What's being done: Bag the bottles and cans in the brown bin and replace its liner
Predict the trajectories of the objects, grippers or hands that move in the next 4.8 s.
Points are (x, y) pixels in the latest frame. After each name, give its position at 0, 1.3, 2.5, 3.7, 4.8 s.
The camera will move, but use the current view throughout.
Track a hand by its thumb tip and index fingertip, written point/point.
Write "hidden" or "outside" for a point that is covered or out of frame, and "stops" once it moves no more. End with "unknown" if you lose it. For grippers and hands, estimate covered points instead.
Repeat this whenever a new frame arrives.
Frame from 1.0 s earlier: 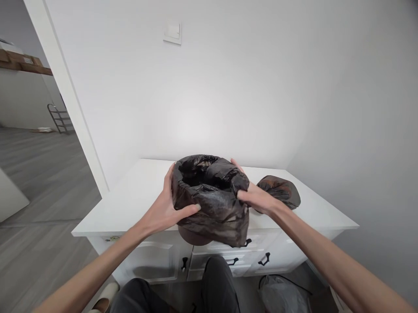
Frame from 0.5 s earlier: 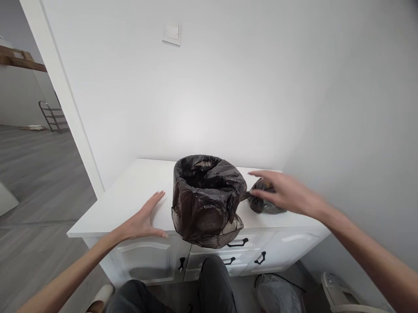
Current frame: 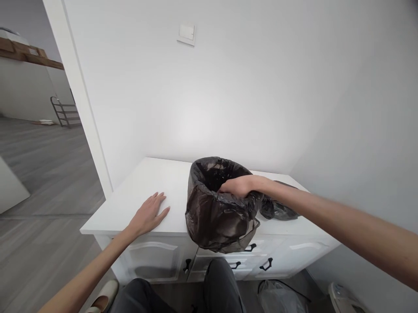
brown bin with dark liner: hidden (252, 166) (262, 168) stops
dark translucent trash bag: (280, 205) (280, 205) (280, 205) (282, 200) (210, 193)

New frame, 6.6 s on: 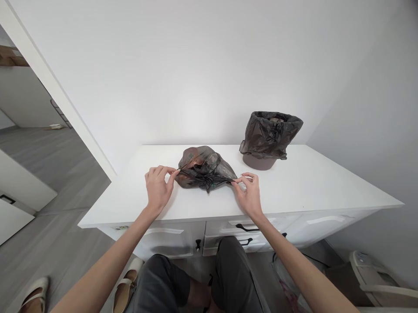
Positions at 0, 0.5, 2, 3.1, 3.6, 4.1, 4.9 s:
dark translucent trash bag: (204, 169) (204, 171) (204, 180) (207, 180) (217, 173) (213, 174) (209, 179)
orange soda can: hidden hidden (196, 171) hidden (203, 166) (183, 166) (144, 168)
left hand: (178, 172)/(177, 174) (193, 178)/(194, 175) (187, 178)/(193, 165) (196, 183)/(190, 192) (204, 163)/(201, 144) (193, 170)/(206, 161) (142, 157)/(127, 156)
right hand: (234, 183)/(233, 183) (216, 188)/(214, 188) (216, 203)/(216, 181) (244, 185)/(240, 187) (246, 186)/(243, 174) (246, 186)/(244, 175) (244, 186)/(244, 177)

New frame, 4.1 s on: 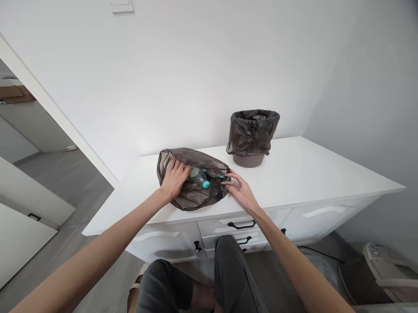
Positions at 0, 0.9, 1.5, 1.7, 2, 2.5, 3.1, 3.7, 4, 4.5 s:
dark translucent trash bag: (196, 178) (194, 183) (193, 183) (193, 184) (193, 185) (187, 185) (188, 188) stops
orange soda can: (166, 175) (132, 180) stops
orange soda can: (164, 184) (164, 184) (164, 184) (164, 184) (164, 184) (160, 194) (156, 204) (108, 205) (118, 197) (121, 189)
left hand: (179, 177)/(191, 167) (126, 171)/(116, 172) (137, 169)/(121, 166) (147, 176)/(148, 164) (177, 191)/(180, 191) (168, 191)/(158, 196) (160, 209)/(155, 199) (114, 199)/(99, 195) (124, 187)/(108, 184) (118, 186)/(98, 179)
right hand: (227, 186)/(226, 176) (225, 187)/(227, 178) (223, 186)/(226, 179) (223, 187)/(227, 179) (224, 189)/(227, 180) (225, 190)/(225, 182) stops

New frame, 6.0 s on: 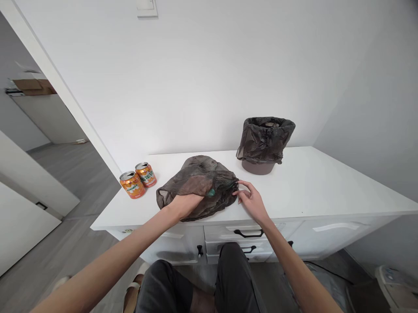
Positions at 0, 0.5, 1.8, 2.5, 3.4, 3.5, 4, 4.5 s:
dark translucent trash bag: (199, 186) (199, 190) (199, 191) (208, 186) (209, 185) (211, 190) (206, 193) (206, 193)
clear bottle with teal cap: (208, 189) (118, 212) (110, 189) stops
clear bottle with teal cap: hidden hidden hidden hidden (234, 179) (225, 180) (123, 169) (157, 162)
left hand: (202, 194)/(212, 185) (103, 228)/(104, 210) (116, 194)/(92, 181) (216, 188)/(218, 187) (224, 181)/(226, 180) (221, 183)/(225, 175) (130, 144)/(125, 131) (160, 147)/(157, 140)

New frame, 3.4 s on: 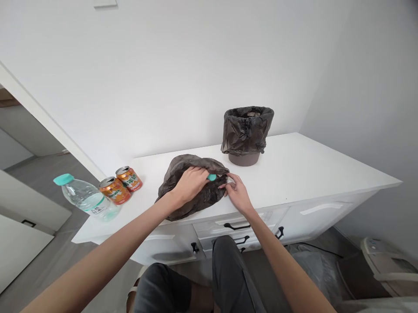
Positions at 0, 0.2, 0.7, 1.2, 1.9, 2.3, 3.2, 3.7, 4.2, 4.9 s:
dark translucent trash bag: (193, 185) (195, 190) (191, 193) (191, 194) (191, 195) (190, 194) (183, 239) (200, 241) (196, 209) (190, 210)
clear bottle with teal cap: (210, 177) (193, 182) (64, 185) (128, 169) (134, 168) (110, 173) stops
left hand: (207, 180)/(209, 178) (200, 183)/(204, 174) (76, 156)/(71, 143) (133, 152)/(129, 145) (132, 150)/(128, 142) (155, 170)/(148, 155) (132, 241)/(149, 227) (159, 203)/(157, 211) (148, 193)/(144, 194) (157, 213)/(164, 204)
right hand: (227, 186)/(224, 174) (226, 186)/(224, 175) (224, 190)/(225, 179) (225, 189)/(225, 179) (225, 189)/(225, 179) (224, 190)/(224, 179) (209, 242)/(194, 229) (204, 196)/(203, 187) (217, 170)/(217, 158) (193, 237)/(189, 204)

